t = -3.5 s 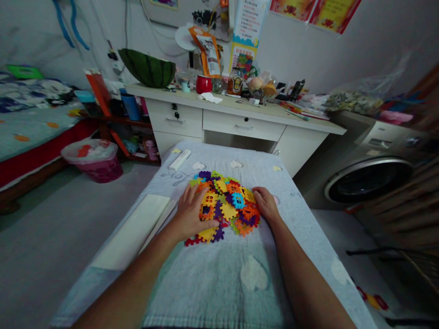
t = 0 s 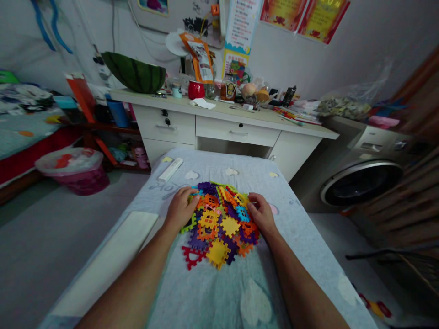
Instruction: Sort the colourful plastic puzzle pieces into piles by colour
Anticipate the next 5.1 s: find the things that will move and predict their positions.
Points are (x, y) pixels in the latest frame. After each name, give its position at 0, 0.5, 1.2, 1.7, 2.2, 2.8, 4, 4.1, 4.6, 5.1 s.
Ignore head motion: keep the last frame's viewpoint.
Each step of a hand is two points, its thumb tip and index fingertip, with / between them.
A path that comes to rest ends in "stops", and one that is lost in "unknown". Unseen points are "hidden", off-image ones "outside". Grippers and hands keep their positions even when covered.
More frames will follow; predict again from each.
lime green puzzle piece: hidden hidden hidden hidden hidden (231, 184) (262, 172) stops
right hand: (249, 204)/(248, 197) (230, 220)/(230, 216) (245, 168)/(246, 172) (242, 172)/(244, 169) (237, 193)/(234, 189) (237, 190)/(236, 185) (266, 181)/(264, 178) (265, 180)/(263, 177) (238, 178)/(236, 175) (235, 187)/(230, 183)

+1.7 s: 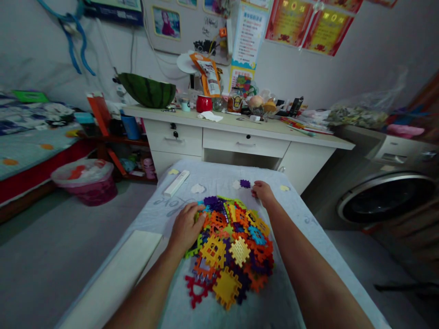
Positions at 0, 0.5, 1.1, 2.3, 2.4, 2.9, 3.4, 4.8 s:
lime green puzzle piece: hidden hidden (240, 199) (272, 186) stops
red square puzzle piece: hidden hidden hidden (241, 207) (241, 207) (241, 207) (240, 205) (281, 204)
right hand: (251, 186)/(252, 183) (246, 210)/(243, 205) (246, 207)/(245, 201) (277, 196)/(274, 192) (276, 195)/(274, 191) (246, 193)/(244, 189) (244, 203)/(238, 198) (277, 206)/(282, 201)

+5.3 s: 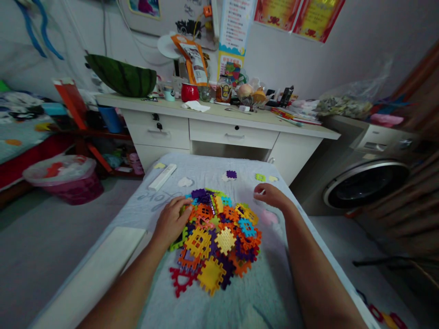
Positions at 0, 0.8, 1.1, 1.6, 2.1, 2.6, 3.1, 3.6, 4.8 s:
yellow window puzzle piece: (251, 217) (265, 203) (273, 197) (281, 217) (282, 219) stops
yellow cut-out puzzle piece: (241, 209) (241, 209) (241, 209) (241, 209) (241, 209) (241, 209) (240, 208) (274, 198) (279, 218)
right hand: (256, 198)/(255, 195) (265, 198)/(263, 198) (278, 194)/(274, 194) (283, 220)/(281, 211) (285, 223)/(279, 214) (272, 220)/(264, 208) (241, 216)/(239, 207) (274, 205)/(273, 192) (275, 204)/(268, 201)

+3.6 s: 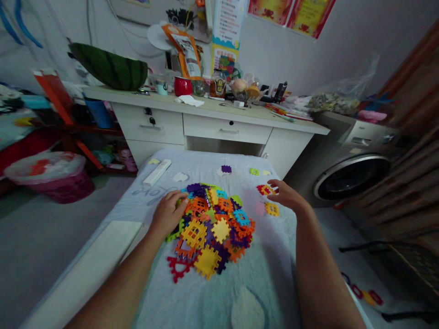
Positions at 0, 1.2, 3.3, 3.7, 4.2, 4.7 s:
yellow cut-out puzzle piece: (267, 190) (274, 208) stops
lime green puzzle piece: (236, 200) (236, 200) (256, 170) stops
yellow square puzzle piece: (214, 196) (214, 196) (214, 196) (212, 195) (239, 181) (277, 203)
right hand: (267, 197)/(266, 185) (267, 196)/(261, 194) (254, 170)/(253, 167) (217, 207)/(210, 188) (240, 192)/(238, 180) (279, 209)/(276, 199)

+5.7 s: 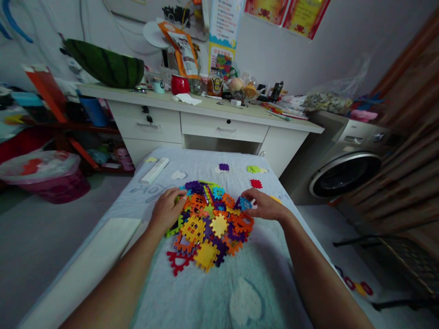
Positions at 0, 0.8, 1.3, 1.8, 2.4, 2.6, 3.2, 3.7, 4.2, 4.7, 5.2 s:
heap of colourful puzzle pieces: (209, 225) (209, 225) (209, 225) (199, 228) stops
light blue window puzzle piece: (245, 204) (287, 229) stops
purple triangular puzzle piece: (238, 203) (238, 203) (238, 203) (235, 190) (232, 177) (226, 168) (222, 170) stops
light blue window puzzle piece: (218, 193) (218, 193) (218, 193) (218, 193) (218, 193) (218, 193) (218, 193) (214, 187) (236, 179) (280, 222) (286, 231)
right hand: (249, 213)/(242, 200) (288, 238)/(279, 223) (234, 208)/(235, 200) (218, 201)/(214, 195) (231, 172)/(231, 173) (231, 166)/(231, 164) (230, 178)/(224, 170) (220, 189)/(217, 185) (241, 176)/(238, 176) (280, 215)/(280, 215) (281, 214)/(276, 212)

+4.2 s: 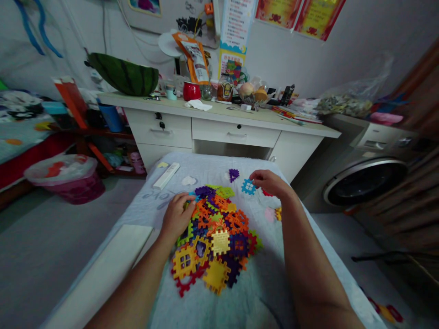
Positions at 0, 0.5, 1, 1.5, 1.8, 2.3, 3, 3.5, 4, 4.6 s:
yellow square puzzle piece: (279, 214) (279, 214) (279, 214) (279, 214) (279, 214) (279, 214) (279, 214) (291, 217) (289, 220) (289, 220)
light blue window puzzle piece: (249, 187) (298, 236) (308, 249) stops
orange frame puzzle piece: hidden (239, 219) (239, 219) (239, 219) (249, 219) (276, 213) (320, 281) (316, 282) stops
right hand: (254, 184)/(251, 183) (298, 228)/(297, 228) (298, 226)/(293, 224) (247, 219)/(238, 214) (254, 217)/(248, 212) (279, 208)/(280, 205) (323, 271)/(321, 269) (288, 225)/(291, 210) (271, 200)/(268, 196) (274, 193)/(273, 192)

